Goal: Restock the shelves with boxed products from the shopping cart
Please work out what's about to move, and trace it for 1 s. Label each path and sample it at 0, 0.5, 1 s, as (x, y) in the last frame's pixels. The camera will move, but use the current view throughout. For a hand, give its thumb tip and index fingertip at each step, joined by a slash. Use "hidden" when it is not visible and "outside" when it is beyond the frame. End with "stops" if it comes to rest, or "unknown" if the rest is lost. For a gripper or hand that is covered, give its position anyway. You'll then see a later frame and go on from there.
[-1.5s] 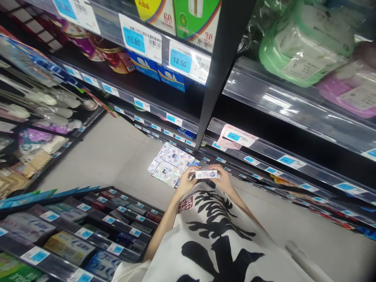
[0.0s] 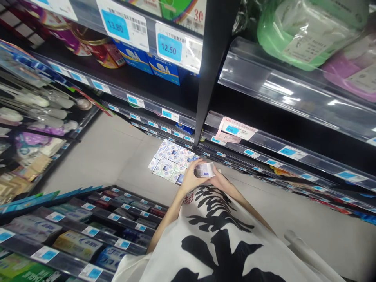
small white and blue box: (205, 170) (216, 169) (208, 173)
left hand: (209, 176)/(204, 159) (216, 178)/(217, 160) (205, 177)/(209, 164)
right hand: (210, 166)/(201, 167) (221, 163)/(210, 164) unknown

